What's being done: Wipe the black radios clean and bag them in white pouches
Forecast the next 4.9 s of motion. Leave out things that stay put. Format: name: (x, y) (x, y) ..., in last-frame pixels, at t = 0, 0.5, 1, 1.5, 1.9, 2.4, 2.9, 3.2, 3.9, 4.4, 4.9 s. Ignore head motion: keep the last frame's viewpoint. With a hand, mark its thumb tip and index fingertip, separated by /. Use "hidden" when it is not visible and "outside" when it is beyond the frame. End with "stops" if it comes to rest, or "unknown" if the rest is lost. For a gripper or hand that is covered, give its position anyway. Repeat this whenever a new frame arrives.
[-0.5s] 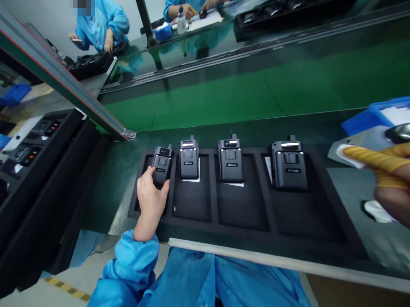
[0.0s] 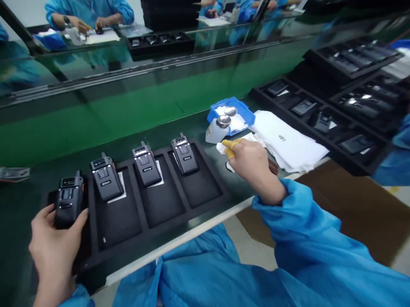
black radio: (68, 201) (58, 197) (60, 195) (61, 191) stops
black radio: (106, 178) (106, 178) (106, 178) (106, 178) (106, 178) (105, 178) (107, 170) (105, 174) stops
black radio: (146, 165) (146, 165) (146, 165) (146, 165) (146, 165) (144, 166) (135, 164) (145, 163) stops
small white wipe: (230, 166) (230, 166) (230, 166) (230, 166) (230, 166) (230, 166) (230, 166) (230, 166) (218, 156) (208, 148) (179, 155)
left hand: (89, 208)/(59, 205) (38, 202)/(59, 195) (55, 205)/(49, 201) (83, 201)/(39, 193) (83, 204)/(49, 191) (119, 192)/(89, 175) (96, 177)/(106, 175) (96, 188)/(109, 181) (114, 203)/(88, 190) (195, 200)/(196, 188) (199, 193)/(192, 174)
right hand: (228, 150)/(228, 151) (185, 173)/(195, 147) (185, 157)/(193, 150) (196, 160)/(193, 149) (197, 165)/(197, 152) (147, 189)/(155, 160) (149, 166)/(138, 170) (158, 172)/(154, 165) (216, 166)/(210, 158) (218, 150)/(208, 149) (184, 156)/(182, 160)

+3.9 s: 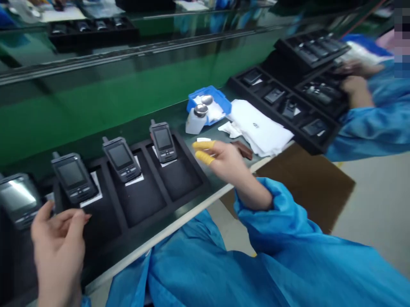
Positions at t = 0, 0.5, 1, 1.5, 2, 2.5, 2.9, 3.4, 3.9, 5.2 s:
small white wipe: (197, 146) (188, 138) (158, 148) (165, 139) (157, 131) (150, 148) (110, 155) (122, 159) (118, 146) (87, 166)
left hand: (85, 205)/(53, 194) (175, 191)/(176, 180) (181, 185)/(173, 166) (180, 184)/(172, 166) (179, 184)/(171, 167) (160, 192)/(153, 178) (153, 195)/(139, 180) (151, 196)/(140, 180) (151, 196)/(140, 180) (107, 216)/(103, 204)
right hand: (195, 156)/(189, 148) (197, 140)/(188, 139) (163, 148)/(162, 153) (172, 138)/(165, 145) (166, 130)/(161, 137) (161, 146)/(153, 153) (115, 156)/(117, 161) (127, 158)/(125, 162) (120, 143)/(125, 150) (96, 163)/(92, 169)

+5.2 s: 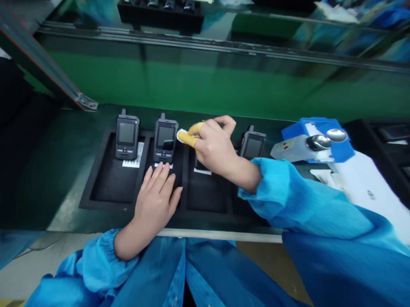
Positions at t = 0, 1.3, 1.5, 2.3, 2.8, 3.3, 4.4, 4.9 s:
small white wipe: (181, 135) (154, 137) (153, 138) (153, 146) (144, 159) (118, 148) (120, 134) (116, 120)
left hand: (179, 187)/(178, 175) (176, 184)/(170, 168) (176, 183)/(170, 167) (152, 188)/(159, 184) (140, 186)/(148, 182) (131, 179)/(137, 161) (129, 179)/(136, 162) (126, 177)/(135, 168)
right hand: (192, 137)/(181, 140) (165, 142)/(162, 143) (162, 142)/(161, 144) (165, 148)/(161, 149) (156, 158)/(155, 160) (129, 149)/(133, 150) (136, 139)/(137, 142) (135, 124)/(134, 130)

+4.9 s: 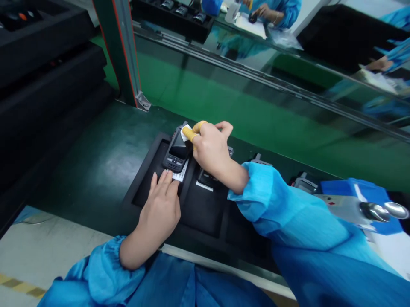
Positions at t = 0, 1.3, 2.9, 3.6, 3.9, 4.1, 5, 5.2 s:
small white wipe: (345, 240) (345, 240) hidden (300, 215) (286, 184) (270, 169) (256, 175) (228, 155)
small white wipe: (185, 132) (198, 188) (355, 229) (372, 267) hidden hidden hidden hidden
left hand: (173, 191)/(179, 182) (176, 196)/(183, 191) (228, 230)/(246, 227) (238, 232)/(251, 234) (257, 240)/(262, 228) (258, 236)/(256, 214) (246, 229)/(244, 213) (222, 215)/(219, 196)
right hand: (193, 138)/(185, 142) (212, 193)/(198, 195) (354, 239)/(333, 227) (307, 221)/(286, 213) (296, 188)/(275, 181) (270, 173)/(258, 173) (269, 183)/(248, 176) (238, 157)/(224, 157)

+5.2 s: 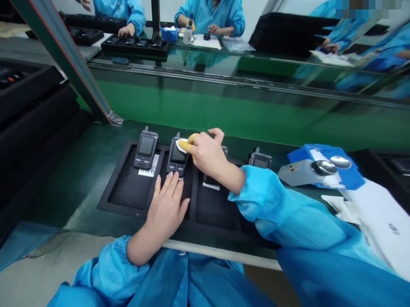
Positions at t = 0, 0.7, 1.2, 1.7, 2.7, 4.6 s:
small white wipe: (181, 145) (175, 166) (148, 136) (148, 153) (213, 165) (292, 194)
white pouch: (391, 229) (391, 229) hidden hidden hidden outside
left hand: (187, 196)/(185, 182) (185, 196)/(183, 185) (151, 181)/(152, 179) (151, 181)/(153, 178) (145, 184)/(150, 183) unknown
right hand: (193, 146)/(184, 149) (183, 166)/(180, 168) (154, 139)/(153, 145) (153, 154)/(156, 160) (232, 167)/(215, 167) outside

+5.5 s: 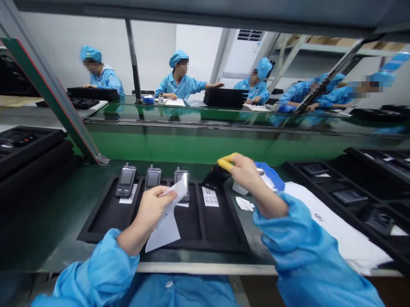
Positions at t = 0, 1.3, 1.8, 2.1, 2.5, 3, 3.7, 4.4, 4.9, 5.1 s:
black radio: (217, 177) (231, 161) (248, 154) (244, 144) (215, 150) (215, 156) (219, 157) (219, 147) (214, 151) (208, 153)
white pouch: (167, 218) (179, 194) (181, 192) (182, 193) (184, 191) (186, 194) (183, 191) (185, 197) (184, 193) (185, 194)
left hand: (180, 189)/(174, 195) (179, 177)/(178, 175) (189, 177)/(185, 174) (197, 181)/(186, 178) (194, 177)/(185, 179) (193, 179)/(187, 183) (188, 179)/(182, 180) (189, 180)/(182, 182) (189, 181)/(183, 180) (185, 177)/(183, 183)
right hand: (219, 162)/(218, 164) (258, 125)/(251, 131) (295, 105)/(276, 116) (298, 91)/(279, 103) (260, 111)/(240, 118) (246, 115)/(233, 125) (253, 117)/(240, 126) (268, 109)/(244, 113) (254, 116)/(236, 124) (244, 119)/(230, 126)

